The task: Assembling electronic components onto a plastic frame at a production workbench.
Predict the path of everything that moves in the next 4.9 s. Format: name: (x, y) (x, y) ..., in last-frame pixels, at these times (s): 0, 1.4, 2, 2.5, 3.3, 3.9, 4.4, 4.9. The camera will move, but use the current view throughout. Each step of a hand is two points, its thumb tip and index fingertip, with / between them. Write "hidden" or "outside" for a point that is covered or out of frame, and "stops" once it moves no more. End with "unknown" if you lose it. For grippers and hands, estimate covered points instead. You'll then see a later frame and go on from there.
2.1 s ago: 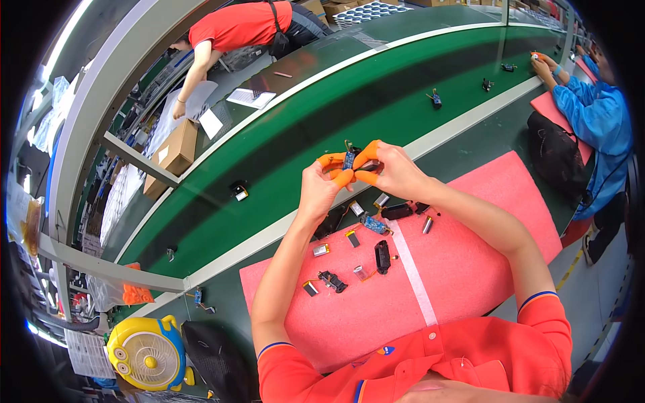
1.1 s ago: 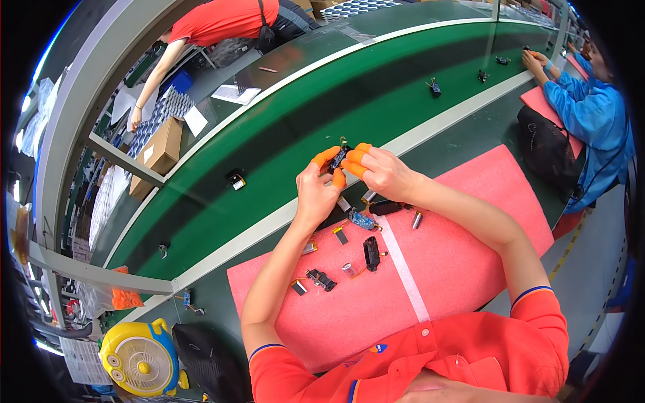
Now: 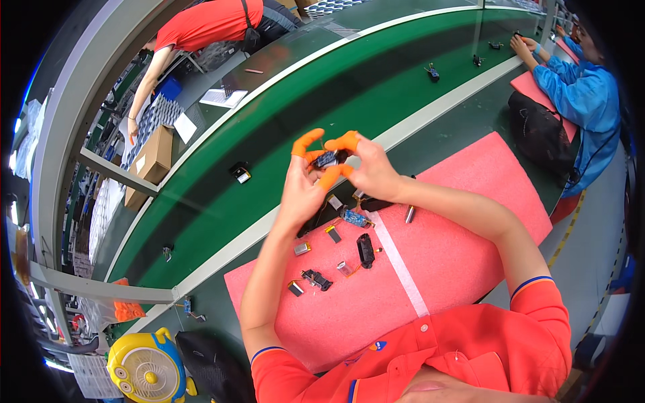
black plastic frame with blue circuit board and battery: (328, 159) (420, 88) stops
black plastic frame with blue circuit board and battery: (240, 171) (335, 144) (329, 144) (332, 148) (338, 145) (333, 151) (323, 164) (332, 160)
left hand: (333, 167)/(320, 141) (326, 160)/(324, 141) (326, 156)/(321, 134) (327, 153)/(329, 137) (325, 149)/(330, 137) (322, 156)/(324, 143) (324, 167)/(318, 148) (336, 173)/(333, 147)
right hand: (337, 166)/(332, 145) (337, 168)/(329, 157) (342, 162)/(338, 160) (346, 155)/(342, 146) (351, 157)/(346, 150) (345, 162)/(338, 155) (348, 167)/(338, 159) (353, 172)/(350, 169)

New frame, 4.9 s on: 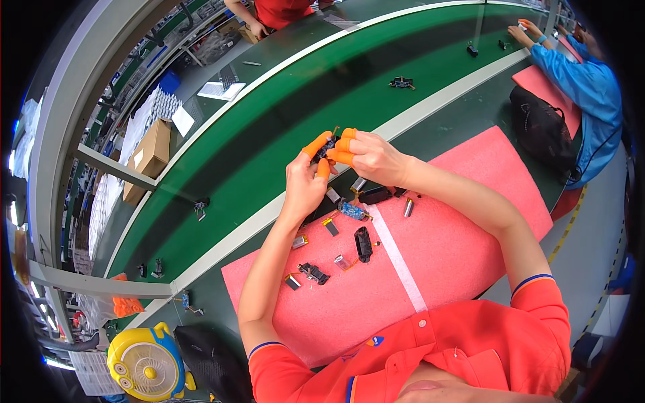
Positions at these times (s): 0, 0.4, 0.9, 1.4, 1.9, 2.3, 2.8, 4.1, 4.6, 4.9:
black plastic frame with blue circuit board and battery: (326, 149) (327, 149) (335, 141) (323, 151) (317, 150) (344, 132) (439, 73) stops
black plastic frame with blue circuit board and battery: (375, 195) (375, 195) (375, 195) (375, 195) (375, 195) (375, 195) (333, 149) (321, 141) (323, 140) (318, 141)
left hand: (331, 163)/(328, 136) (337, 160)/(331, 134) (337, 154)/(324, 118) (329, 159)/(322, 127) (320, 167)/(316, 128) (294, 156)/(287, 131) (319, 160)/(323, 152) (317, 148)/(318, 131) (317, 147)/(316, 129) (310, 148)/(311, 131)
right hand: (348, 162)/(346, 159) (347, 156)/(332, 135) (342, 156)/(333, 134) (338, 167)/(326, 146) (329, 156)/(323, 136) (342, 151)/(336, 132) (340, 156)/(335, 146) (336, 148)/(332, 138) (336, 149)/(332, 141) (335, 152)/(329, 145)

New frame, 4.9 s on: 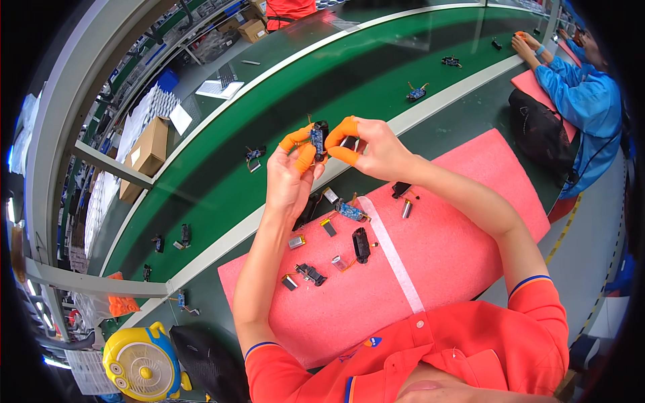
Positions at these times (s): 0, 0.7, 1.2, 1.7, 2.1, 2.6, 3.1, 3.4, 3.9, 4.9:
black plastic frame with blue circuit board and battery: (319, 140) (313, 147) (319, 147) (329, 147) (330, 155) (333, 147) (435, 69) stops
black plastic frame with blue circuit board and battery: (254, 155) (254, 155) (254, 155) (254, 155) (254, 155) (254, 155) (254, 155) (260, 139) (310, 125) (312, 136)
left hand: (311, 146)/(313, 129) (316, 155)/(308, 132) (323, 158)/(318, 130) (336, 159)/(329, 130) (336, 159)/(316, 123) (328, 162)/(319, 121) (274, 160)/(272, 135) (275, 156)/(270, 135) (315, 145)/(306, 122) (311, 146)/(306, 124)
right hand: (337, 151)/(332, 143) (343, 159)/(337, 148) (351, 168)/(334, 155) (346, 152)/(335, 134) (339, 163)/(330, 144) (341, 149)/(337, 131) (316, 121)/(312, 99) (293, 140)/(278, 120) (319, 154)/(316, 133) (327, 141)/(322, 133)

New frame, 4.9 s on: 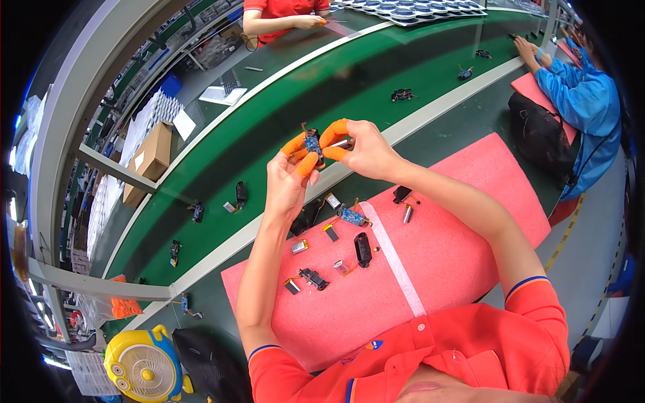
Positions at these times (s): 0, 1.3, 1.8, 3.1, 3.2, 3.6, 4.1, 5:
black plastic frame with blue circuit board and battery: (313, 146) (301, 162) (315, 154) (323, 137) (389, 108) stops
black plastic frame with blue circuit board and battery: (240, 192) (240, 192) (240, 192) (240, 192) (240, 192) (326, 156) (315, 147) (296, 153)
left hand: (313, 154)/(308, 133) (311, 162)/(304, 141) (325, 164)/(318, 137) (287, 155)/(273, 132) (279, 158)/(266, 141) (321, 168)/(311, 151) (317, 158)/(312, 136) (301, 154)/(301, 139)
right hand: (328, 149)/(324, 142) (341, 169)/(322, 160) (344, 161)/(336, 157) (338, 133)/(339, 114) (339, 132)/(341, 110) (326, 158)/(322, 136) (316, 159)/(310, 141) (325, 153)/(318, 146)

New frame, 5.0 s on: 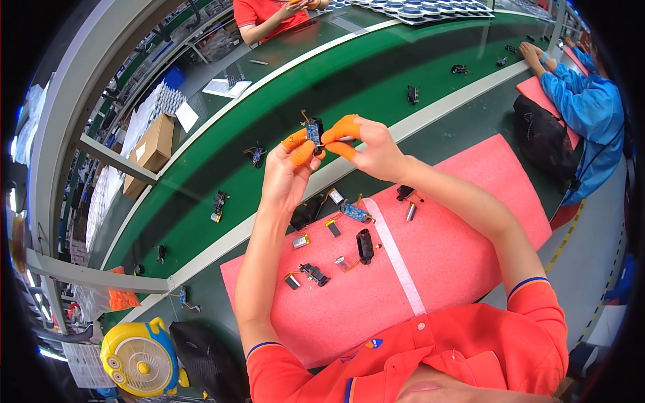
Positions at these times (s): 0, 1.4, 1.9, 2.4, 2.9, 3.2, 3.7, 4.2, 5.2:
black plastic frame with blue circuit board and battery: (314, 136) (299, 154) (313, 155) (308, 163) (311, 155) (328, 132) (446, 59) stops
black plastic frame with blue circuit board and battery: (256, 154) (256, 154) (256, 154) (256, 154) (256, 154) (256, 154) (287, 121) (266, 148) (255, 156)
left hand: (312, 143)/(312, 129) (311, 155)/(303, 140) (327, 160)/(321, 136) (329, 160)/(315, 137) (324, 162)/(310, 123) (286, 154)/(271, 129) (294, 160)/(279, 140) (301, 151)/(293, 124) (300, 151)/(297, 132)
right hand: (336, 143)/(329, 136) (342, 163)/(330, 151) (343, 168)/(345, 165) (334, 161)/(324, 141) (329, 153)/(325, 135) (339, 125)/(333, 108) (300, 137)/(294, 122) (311, 154)/(311, 153) (319, 150)/(315, 141)

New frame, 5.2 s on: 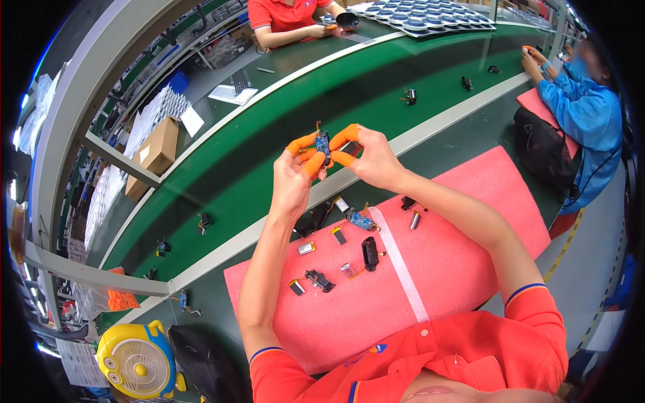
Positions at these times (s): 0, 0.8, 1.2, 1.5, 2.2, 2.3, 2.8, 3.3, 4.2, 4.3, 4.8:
black plastic frame with blue circuit board and battery: (322, 146) (324, 146) (315, 151) (317, 150) (337, 148) (338, 146) (341, 158) (352, 146) (433, 81) stops
black plastic frame with blue circuit board and battery: (275, 183) (275, 183) (275, 183) (275, 183) (275, 183) (275, 183) (275, 183) (303, 163) (346, 135) (342, 133) (350, 138)
left hand: (320, 154)/(317, 136) (318, 152)/(319, 139) (320, 160)/(317, 142) (319, 162)/(310, 144) (346, 156)/(335, 136) (347, 156)/(334, 139) (341, 164)/(329, 134) (339, 163)/(334, 128) (340, 148)/(334, 133) (338, 146)/(330, 130) (344, 152)/(337, 126)
right hand: (339, 154)/(335, 146) (341, 158)/(335, 150) (338, 160)/(330, 149) (346, 165)/(333, 154) (351, 155)/(339, 138) (348, 157)/(339, 130) (346, 168)/(341, 146) (351, 153)/(347, 134) (350, 140)/(344, 128) (350, 144)/(344, 125) (348, 153)/(345, 144)

